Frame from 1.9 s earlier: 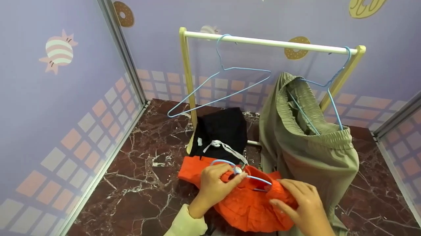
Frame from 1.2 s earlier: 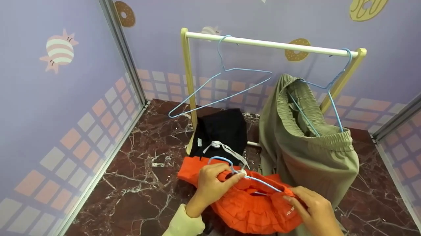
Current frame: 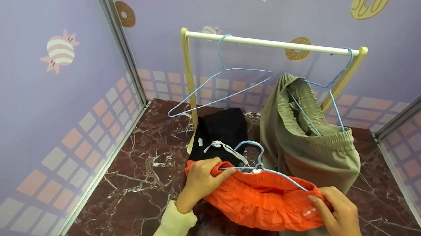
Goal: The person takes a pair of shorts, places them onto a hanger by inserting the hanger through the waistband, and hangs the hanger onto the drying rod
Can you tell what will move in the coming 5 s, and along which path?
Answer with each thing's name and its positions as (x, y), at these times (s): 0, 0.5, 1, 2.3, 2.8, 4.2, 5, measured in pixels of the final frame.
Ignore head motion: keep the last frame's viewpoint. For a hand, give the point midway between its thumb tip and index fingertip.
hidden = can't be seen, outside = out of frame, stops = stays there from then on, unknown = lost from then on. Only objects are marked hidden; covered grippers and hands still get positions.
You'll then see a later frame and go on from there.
orange shorts: (260, 203) (263, 203) (258, 204) (264, 208) (273, 203) (280, 193) (286, 180)
blue wire hanger: (259, 168) (263, 168) (263, 170) (269, 175) (288, 170) hidden (339, 153)
left hand: (223, 169) (221, 170) (220, 171) (225, 171) (228, 161) (205, 150) (217, 158)
right hand: (306, 190) (311, 192) (304, 201) (308, 217) (322, 214) unknown

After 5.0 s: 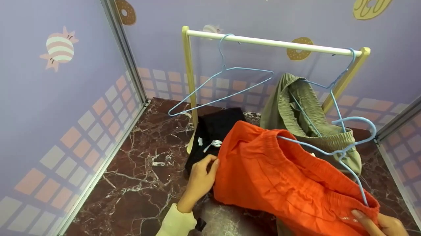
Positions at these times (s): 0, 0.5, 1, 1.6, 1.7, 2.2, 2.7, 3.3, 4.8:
orange shorts: (286, 180) (296, 168) (302, 159) (296, 151) (295, 149) (292, 140) (288, 133) (282, 126) (267, 122)
blue wire hanger: (339, 154) (349, 136) (349, 125) (341, 112) (340, 110) (333, 99) (328, 91) (318, 85) (285, 75)
black shorts with white drawstring: (212, 134) (212, 134) (212, 134) (212, 134) (212, 134) (212, 134) (212, 148) (210, 150) (202, 151)
left hand: (217, 158) (224, 165) (226, 170) (216, 171) (214, 169) (200, 159) (197, 162) (202, 161) (216, 165)
right hand: (355, 214) (354, 205) (347, 193) (335, 180) (333, 178) (325, 167) (318, 156) (309, 143) (286, 123)

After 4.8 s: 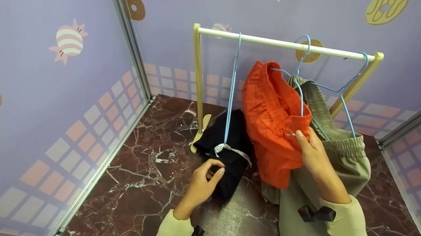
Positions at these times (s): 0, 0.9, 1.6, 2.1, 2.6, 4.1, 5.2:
black shorts with white drawstring: (226, 151) (227, 152) (228, 154) (229, 155) (230, 158) (227, 164) (233, 171)
left hand: (221, 165) (227, 165) (232, 166) (235, 167) (244, 173) (251, 180) (242, 174)
right hand: (294, 126) (290, 136) (298, 148) (252, 177) (248, 175) (257, 174) (259, 176)

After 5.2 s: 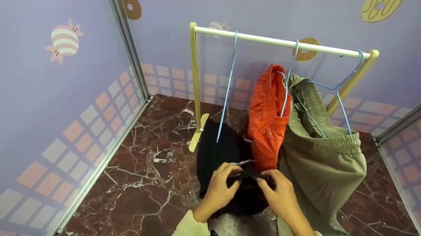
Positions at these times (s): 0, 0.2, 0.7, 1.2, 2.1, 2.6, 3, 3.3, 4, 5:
black shorts with white drawstring: (230, 169) (232, 169) (236, 172) (245, 179) (255, 182) (253, 184) (249, 187) (248, 187) (251, 189) (250, 190)
left hand: (239, 172) (236, 171) (232, 168) (230, 168) (227, 171) (223, 168) (225, 167) (226, 170) (229, 173) (234, 164)
right hand: (256, 174) (259, 173) (264, 173) (280, 169) (297, 167) (290, 174) (283, 179) (281, 180) (292, 182) (283, 180)

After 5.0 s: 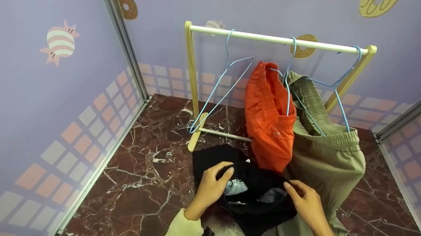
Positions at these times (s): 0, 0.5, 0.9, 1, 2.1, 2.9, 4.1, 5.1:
black shorts with white drawstring: (249, 189) (246, 189) (242, 188) (241, 189) (235, 188) stops
left hand: (232, 163) (228, 164) (227, 164) (226, 165) (225, 167) stops
right hand: (282, 178) (281, 172) (264, 167) (258, 164) (230, 134) (220, 123) (209, 115) (214, 113)

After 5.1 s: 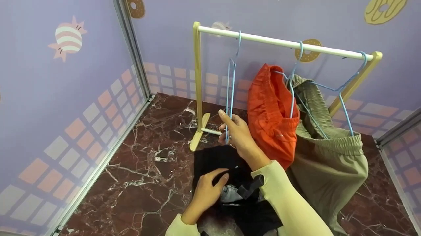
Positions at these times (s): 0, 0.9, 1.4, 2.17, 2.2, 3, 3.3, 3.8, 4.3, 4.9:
blue wire hanger: (235, 64) (237, 67) (248, 63) (258, 66) (258, 67) (262, 75) (262, 79) (262, 87) (262, 97) (266, 109)
left hand: (227, 169) (227, 169) (227, 169) (227, 168) (227, 168) (224, 167) (222, 168) (218, 168) (217, 166) (215, 164)
right hand: (219, 113) (235, 113) (250, 106) (256, 112) (256, 112) (261, 125) (263, 129) (265, 138) (270, 148) (278, 159)

